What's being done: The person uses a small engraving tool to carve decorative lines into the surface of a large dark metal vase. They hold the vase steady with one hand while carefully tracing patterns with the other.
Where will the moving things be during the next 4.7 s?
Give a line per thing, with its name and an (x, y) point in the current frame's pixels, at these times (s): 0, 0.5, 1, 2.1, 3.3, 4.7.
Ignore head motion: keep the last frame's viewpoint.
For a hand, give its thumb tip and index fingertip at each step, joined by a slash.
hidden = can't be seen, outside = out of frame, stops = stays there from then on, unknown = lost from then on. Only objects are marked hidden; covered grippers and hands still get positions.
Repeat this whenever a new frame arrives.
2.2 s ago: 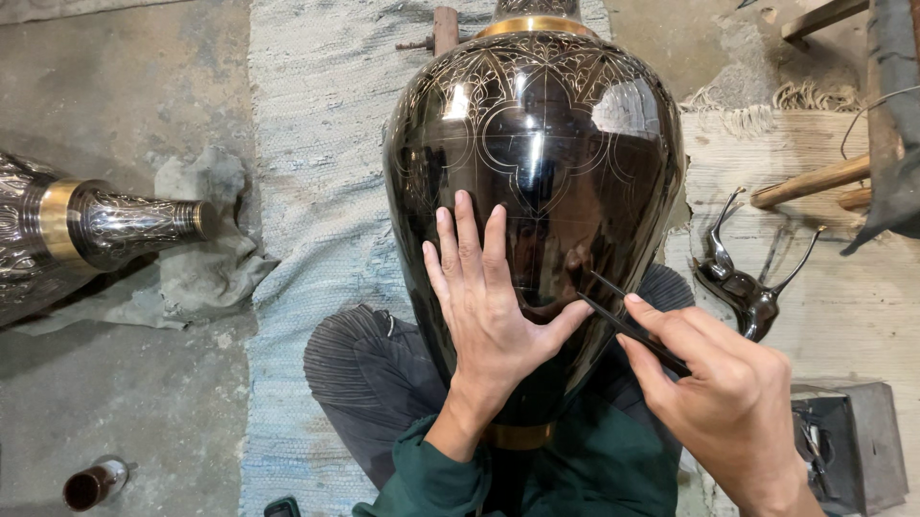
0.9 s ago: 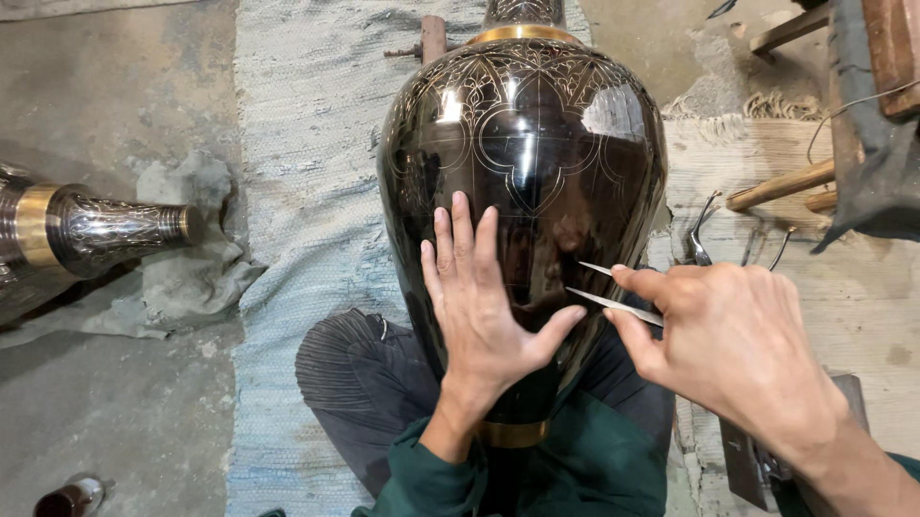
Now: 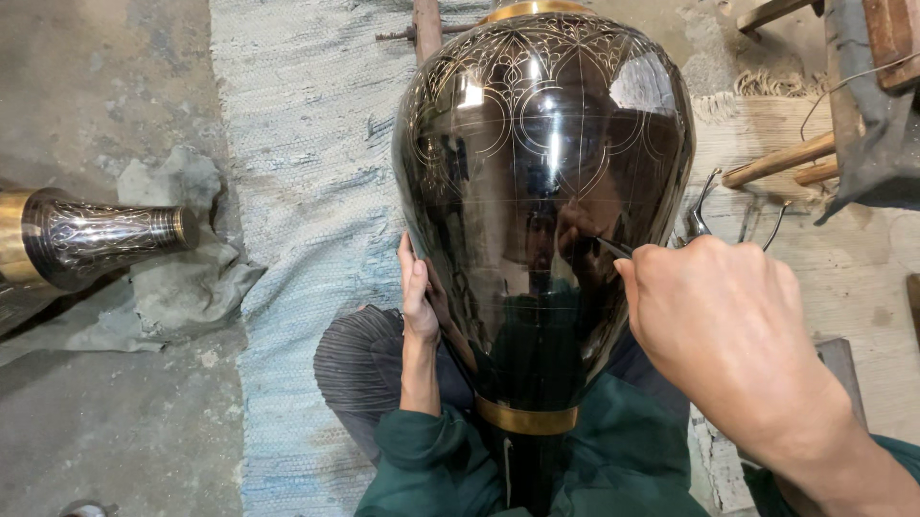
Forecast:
large dark engraved metal vase: (540, 201) (538, 202) (535, 204) (506, 209) (507, 221) (540, 201)
metal divider compass: (618, 250) (608, 251) (629, 264) (613, 240) (664, 172) (647, 296)
left hand: (419, 263)/(411, 224) (416, 263)/(408, 221) (414, 260)/(407, 222) (382, 266)/(389, 227) (400, 265)/(373, 217) (586, 285)/(523, 184)
right hand: (621, 266)/(661, 295) (610, 268)/(644, 306) (639, 282)/(668, 273) (648, 239)/(619, 232) (645, 167)/(627, 177) (634, 310)/(646, 273)

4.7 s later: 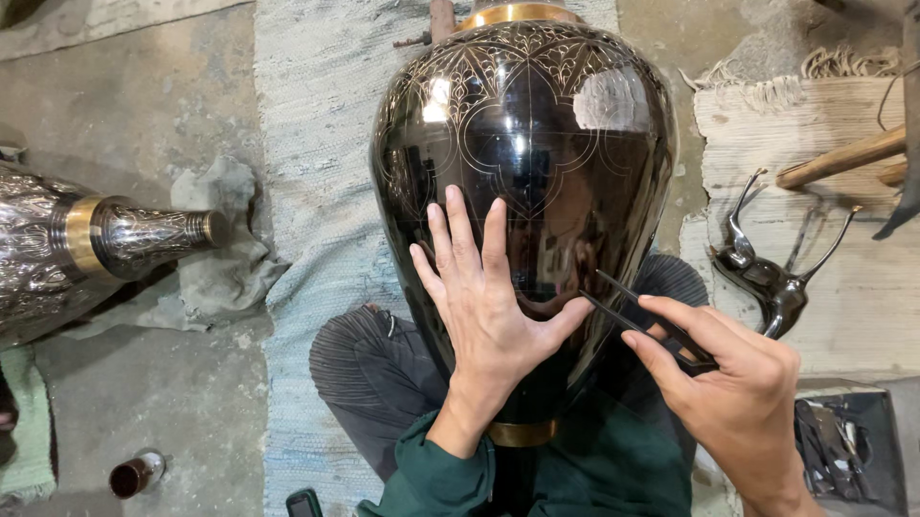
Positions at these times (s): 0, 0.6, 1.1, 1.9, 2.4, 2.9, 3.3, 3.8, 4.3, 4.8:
large dark engraved metal vase: (523, 213) (523, 213) (523, 213) (515, 217) (502, 227) (539, 211) (545, 211) (539, 209) (526, 214) (517, 216)
metal divider compass: (647, 322) (644, 320) (638, 319) (631, 299) (620, 301) (606, 268) (593, 269) (592, 271) (617, 270) (605, 251)
left hand: (584, 303)/(494, 197) (582, 303)/(491, 203) (584, 303)/(487, 203) (582, 299)/(484, 207) (579, 301)/(473, 207) (410, 257)/(407, 213) (420, 262)/(434, 225) (412, 261)/(428, 223) (396, 268)/(416, 231) (392, 268)/(415, 236)
right hand: (632, 336)/(647, 295) (630, 337)/(644, 298) (626, 336)/(637, 290) (611, 319)/(620, 269) (608, 336)/(613, 273) (611, 281)/(627, 261) (609, 287)/(616, 272) (598, 288)/(615, 273) (648, 275)/(624, 254) (635, 255)/(618, 245)

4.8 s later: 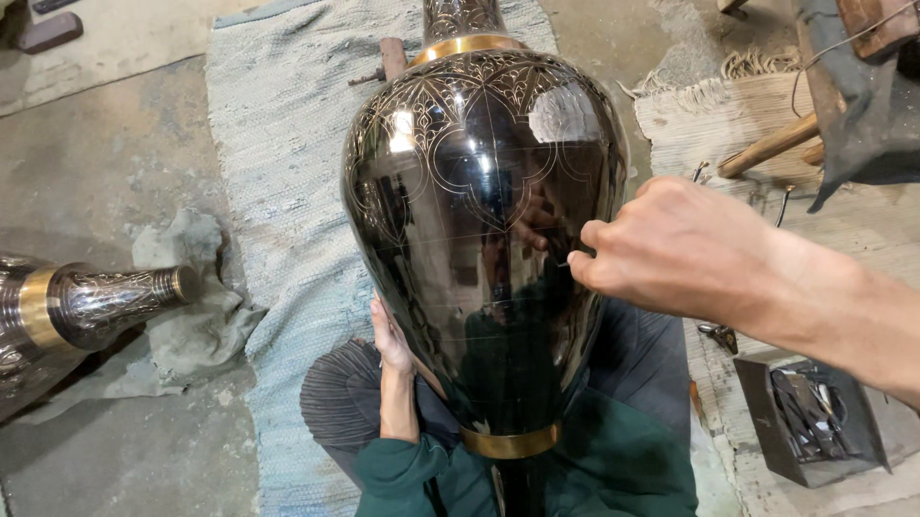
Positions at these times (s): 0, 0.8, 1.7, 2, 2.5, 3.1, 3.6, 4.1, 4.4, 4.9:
metal divider compass: (578, 256) hidden (650, 178) (658, 223) (622, 313) (614, 310) stops
left hand: (372, 302)/(391, 268) (371, 294)/(387, 261) (369, 272)/(399, 254) (374, 283)/(365, 256) (571, 302)/(446, 226) stops
right hand: (606, 255)/(589, 248) (620, 223)/(632, 237) (626, 178)/(614, 158) (636, 243)/(633, 214) (609, 337)/(626, 288) (605, 332)/(609, 280) stops

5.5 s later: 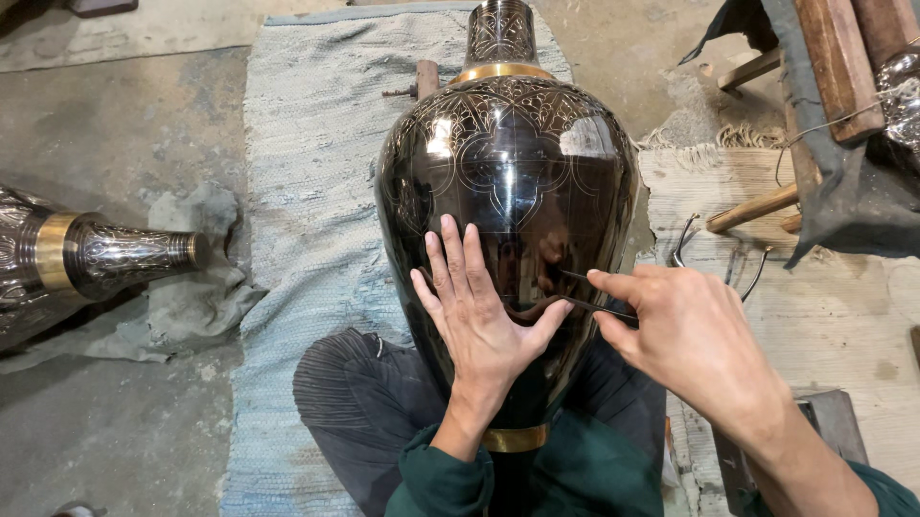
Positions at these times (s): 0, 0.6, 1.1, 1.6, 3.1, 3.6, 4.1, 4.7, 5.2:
large dark engraved metal vase: (507, 248) (508, 249) (521, 246) (525, 241) (512, 242) stops
metal divider compass: (598, 296) (597, 300) (597, 283) (570, 275) (600, 287) (563, 286) (559, 278) (577, 283) (592, 288)
left hand: (564, 307)/(464, 227) (567, 305)/(466, 223) (420, 286)/(396, 247) (411, 288)/(431, 260) (397, 296)/(419, 270) (396, 296)/(419, 271) (408, 295)/(427, 267) (408, 293)/(425, 267) (402, 298)/(420, 269)
right hand: (593, 320)/(593, 270) (602, 326)/(593, 269) (600, 298)/(622, 291) (581, 285)/(615, 306) (612, 301)/(592, 266) (573, 293)/(605, 308) (592, 297)/(599, 311) (578, 295)/(588, 315) (601, 307)/(596, 274)

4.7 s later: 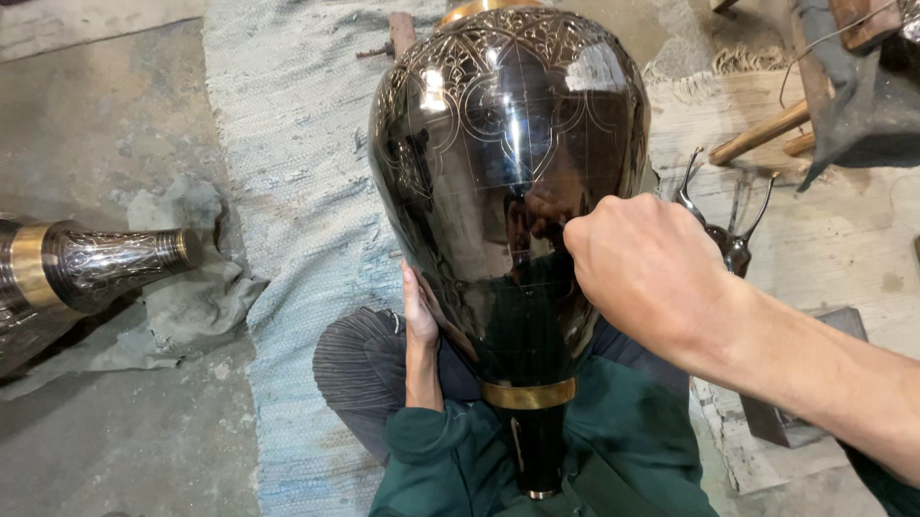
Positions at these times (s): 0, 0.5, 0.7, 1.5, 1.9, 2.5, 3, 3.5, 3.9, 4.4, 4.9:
large dark engraved metal vase: (512, 195) (509, 200) (499, 204) (491, 205) (480, 207) (491, 206) (485, 211) (479, 214) (494, 203) (513, 194) (509, 199)
metal divider compass: (595, 235) (611, 238) (593, 222) (586, 220) (636, 187) (699, 145) (651, 157) (660, 271) (600, 378) (603, 413) (603, 413)
orange-handled engraving tool: (692, 365) (692, 365) (692, 365) (692, 365) (692, 365) (692, 365) (692, 365) (692, 365) (692, 365) (663, 366) (656, 364)
left hand: (406, 268)/(419, 238) (400, 274)/(414, 241) (392, 278)/(408, 247) (384, 284)/(404, 257) (377, 282)/(399, 258) (398, 278)/(362, 230) (351, 269)/(381, 242) (361, 280)/(370, 253) (424, 279)/(360, 239) (477, 277)/(412, 227) (476, 277)/(411, 228)
right hand: (596, 247)/(609, 266) (622, 257)/(610, 222) (631, 224)/(611, 223) (621, 224)/(610, 216) (618, 218)/(624, 217) (641, 152)/(635, 138) (621, 157)/(615, 135) (631, 277)/(649, 242) (594, 392)/(608, 357) (645, 384)/(647, 376) (641, 379)/(650, 371)

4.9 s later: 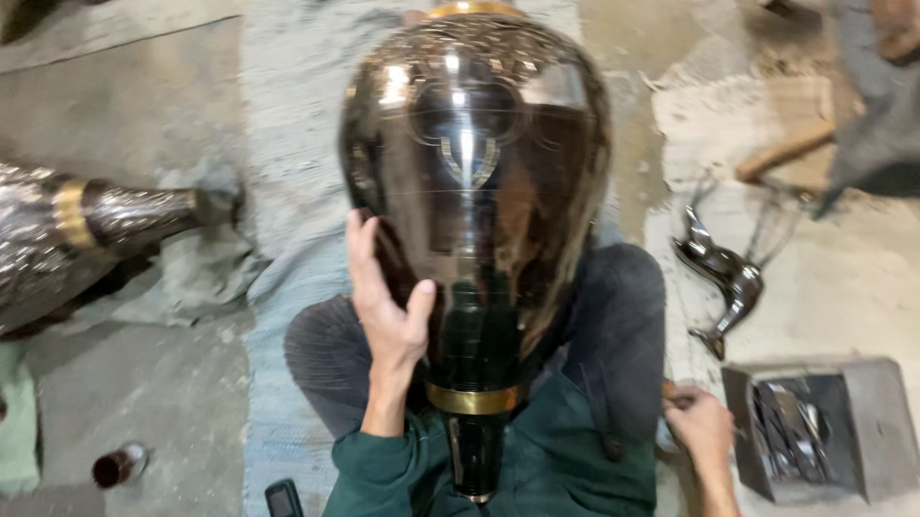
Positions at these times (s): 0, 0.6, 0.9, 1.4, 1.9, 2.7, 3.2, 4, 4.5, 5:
large dark engraved metal vase: (476, 198) (457, 192) (452, 186) (453, 188) (454, 188) (458, 184) (463, 185) (469, 188) (477, 185) (485, 184)
orange-handled engraving tool: (670, 391) (557, 210) (509, 188) (501, 193) (490, 202) (497, 198) (510, 192) (536, 200) (593, 197) (605, 216)
left hand: (430, 275)/(371, 220) (442, 185)/(383, 115) (440, 184)/(384, 117) (440, 184)/(387, 119) (442, 186)/(388, 119) (434, 183)/(387, 126) (431, 188)/(385, 131) (428, 190)/(386, 132) (437, 187)/(392, 131) (442, 194)/(392, 132)
right hand: (665, 402)/(678, 395) (547, 260)/(560, 225) (517, 225)/(518, 194) (510, 230)/(519, 199) (503, 226)/(511, 227) (505, 235)/(515, 242) (510, 241)/(518, 250) (526, 253)/(533, 265) (563, 240)/(581, 245) (570, 244)/(582, 256)

